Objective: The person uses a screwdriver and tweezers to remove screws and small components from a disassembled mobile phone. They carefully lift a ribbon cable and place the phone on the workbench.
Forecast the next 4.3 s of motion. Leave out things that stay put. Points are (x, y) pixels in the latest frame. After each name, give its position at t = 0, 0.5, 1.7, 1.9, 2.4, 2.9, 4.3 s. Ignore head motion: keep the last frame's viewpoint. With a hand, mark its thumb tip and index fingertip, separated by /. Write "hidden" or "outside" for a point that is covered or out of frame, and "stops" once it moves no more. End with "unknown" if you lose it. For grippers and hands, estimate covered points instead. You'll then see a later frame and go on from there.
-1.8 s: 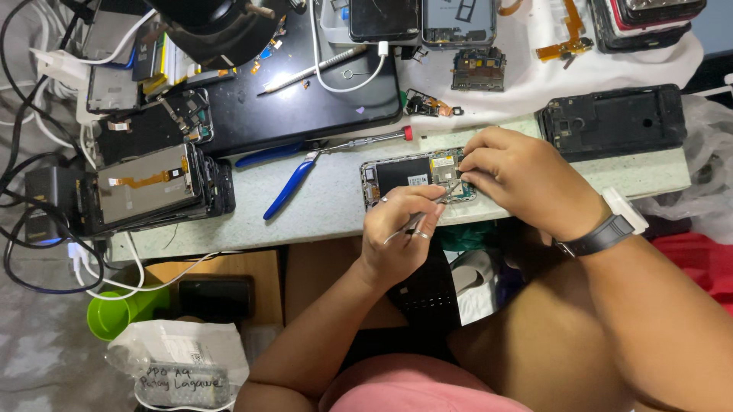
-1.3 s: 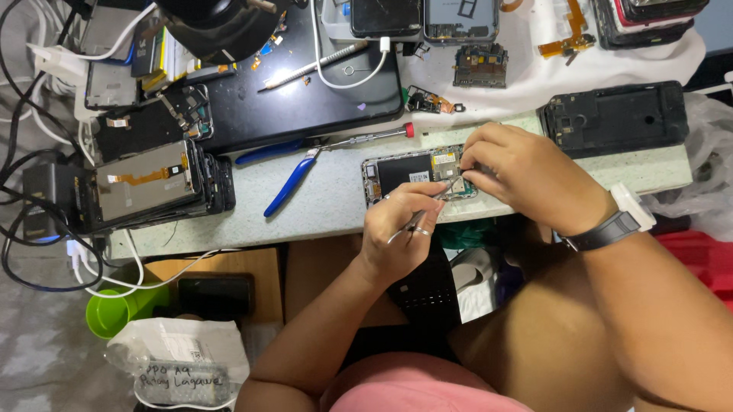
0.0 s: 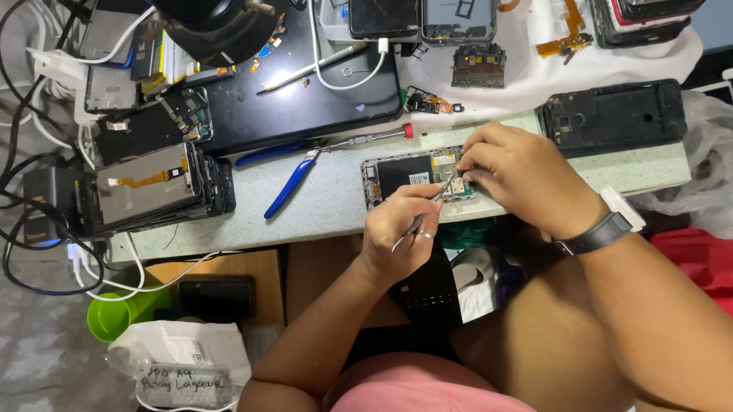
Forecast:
slim metal pry tool: (423, 214) (424, 213) (418, 233) (420, 242) (430, 245) (437, 246) (415, 241)
left hand: (442, 204)/(431, 204) (441, 203)/(429, 205) (433, 224)/(430, 217) (434, 233)/(433, 228) (446, 234)/(437, 231) (449, 230)/(435, 239) (427, 230)/(420, 231)
right hand: (468, 178)/(468, 166) (470, 175)/(467, 164) (483, 184)/(474, 171) (483, 201)/(470, 182) (482, 203)/(477, 189) (478, 197)/(482, 170) (481, 194)/(478, 166)

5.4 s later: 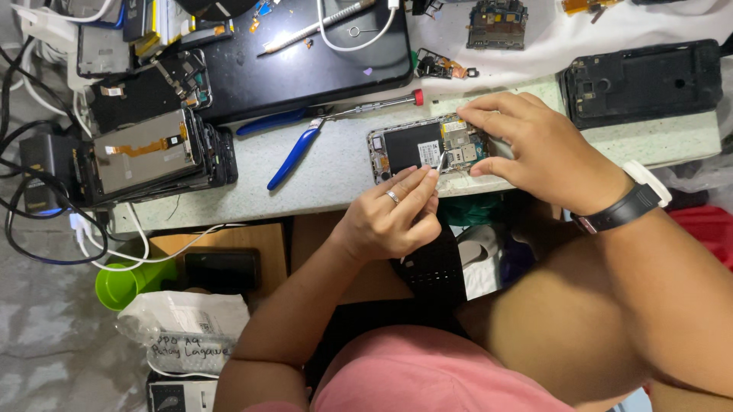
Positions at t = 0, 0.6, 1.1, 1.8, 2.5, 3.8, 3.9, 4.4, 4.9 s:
opened smartphone: (428, 148) (430, 149) (432, 152) (430, 153) (430, 156) (451, 144) (454, 140) (456, 163) (427, 105)
slim metal pry tool: (424, 206) (417, 196) (408, 194) (393, 172) (379, 149) (426, 188) (425, 194) (394, 115) (369, 115)
left hand: (436, 195)/(416, 211) (428, 185)/(427, 183) (420, 192)/(422, 181) (408, 172)/(394, 175) (396, 157)/(390, 152) (433, 205)/(426, 205) (440, 203)/(428, 210) (424, 145)/(420, 111) (405, 121)/(380, 82)
right hand: (476, 173)/(462, 115) (479, 176)/(458, 119) (481, 175)/(460, 103) (479, 176)/(459, 99) (481, 174)/(464, 112) (498, 135)/(501, 120) (504, 129)/(507, 117) (499, 128)/(509, 128) (457, 140)/(463, 96)

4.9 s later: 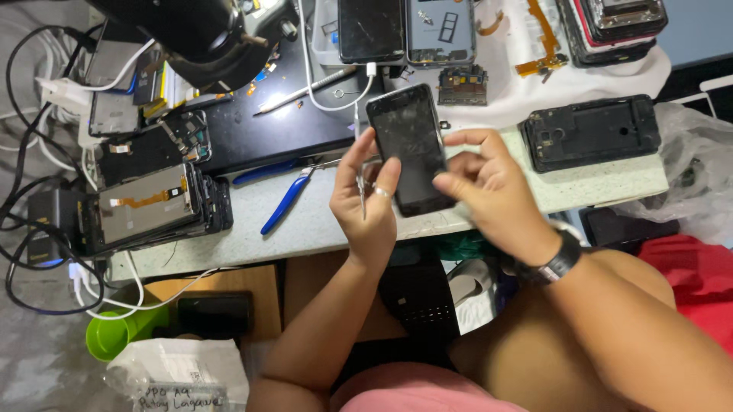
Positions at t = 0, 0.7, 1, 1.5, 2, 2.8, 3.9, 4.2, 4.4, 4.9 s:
opened smartphone: (411, 150) (449, 168) (446, 164) (446, 164) (446, 166) (449, 167) (450, 167) (448, 173) (442, 165) (442, 164)
slim metal pry tool: (360, 160) (343, 181) (349, 182) (378, 198) (390, 214) (368, 156) (398, 219) (368, 190) (348, 176) (367, 195)
left hand: (392, 164)/(368, 132) (363, 173)/(361, 162) (386, 173)/(378, 163) (407, 181)/(400, 179) (412, 186)/(408, 187) (406, 158)/(395, 154) (417, 191)/(409, 192) (395, 170)/(395, 168) (378, 164)/(368, 159) (398, 180)/(393, 177)
right hand: (440, 180)/(443, 142) (459, 176)/(454, 141) (451, 191)/(447, 135) (454, 185)/(444, 140) stops

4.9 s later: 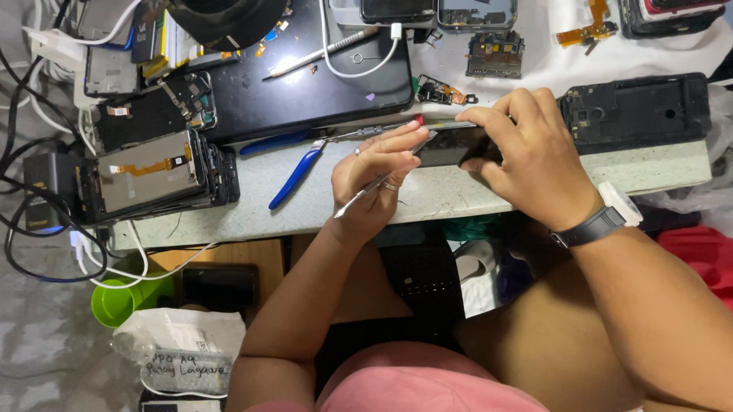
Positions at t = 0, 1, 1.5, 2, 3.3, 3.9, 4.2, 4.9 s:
slim metal pry tool: (381, 176) (385, 167) (397, 192) (401, 195) (426, 205) (400, 132) (391, 105) (425, 205)
left hand: (415, 161)/(410, 158) (420, 154)/(409, 151) (418, 159)/(419, 165) (434, 163)/(422, 167) (444, 167)/(430, 175) (426, 133)/(413, 126) (431, 120)/(408, 110) (443, 163)/(427, 177)

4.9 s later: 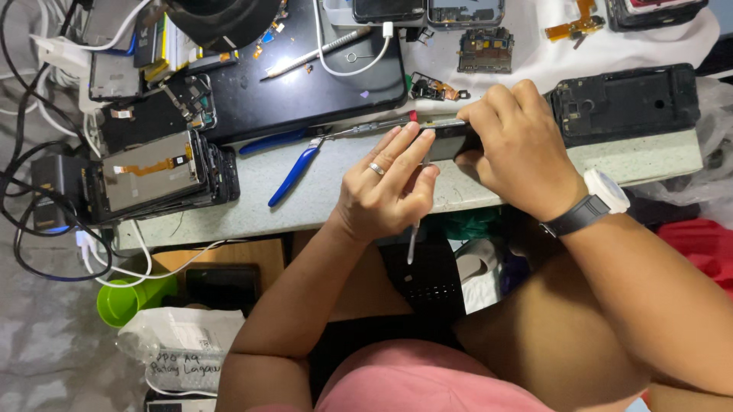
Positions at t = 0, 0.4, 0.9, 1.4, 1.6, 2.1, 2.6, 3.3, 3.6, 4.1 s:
slim metal pry tool: (419, 200) (402, 129) (405, 186) (412, 184) (402, 113) (395, 85) (424, 194) (411, 94) (407, 78) (430, 195)
left hand: (436, 160)/(420, 173) (428, 126)/(410, 123) (429, 145)/(419, 145) (426, 142)/(426, 143) (430, 128)/(417, 123) (432, 113)/(411, 95) (435, 158)/(422, 168) (433, 116)/(419, 99) (435, 116)/(419, 96) (440, 160)/(427, 170)

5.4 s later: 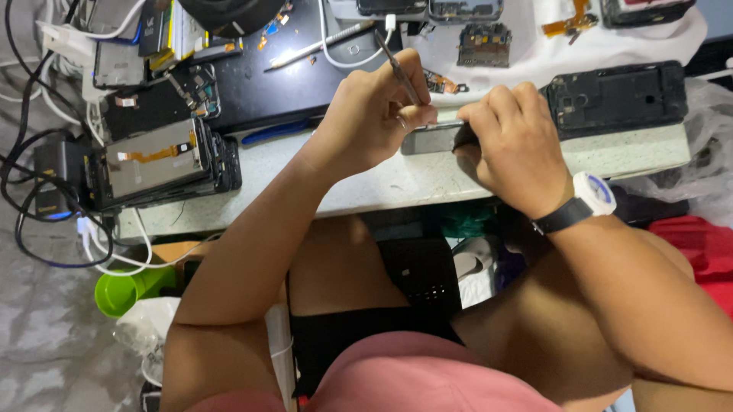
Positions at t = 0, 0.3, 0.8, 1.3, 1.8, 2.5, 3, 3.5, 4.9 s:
opened smartphone: (458, 136) (456, 140) (457, 138) (457, 137) (456, 137) (455, 142) (451, 143) (446, 145) (462, 148)
slim metal pry tool: (401, 74) (412, 67) (412, 116) (402, 185) (412, 188) (397, 106) (396, 90) (394, 108) (498, 117)
left hand: (433, 118)/(418, 97) (440, 111)/(422, 96) (430, 131)/(421, 120) (421, 152)/(413, 153) (426, 149)/(415, 158) (426, 126)/(411, 117) (429, 126)/(408, 115) (424, 134)/(400, 107) (318, 125)/(331, 112)
right hand: (467, 148)/(463, 116) (466, 150)/(462, 121) (461, 158)/(461, 116) (453, 156)/(457, 113) (454, 152)/(461, 116) (448, 156)/(457, 122) (444, 154)/(458, 129) (430, 163)/(437, 117) (457, 139)/(462, 134)

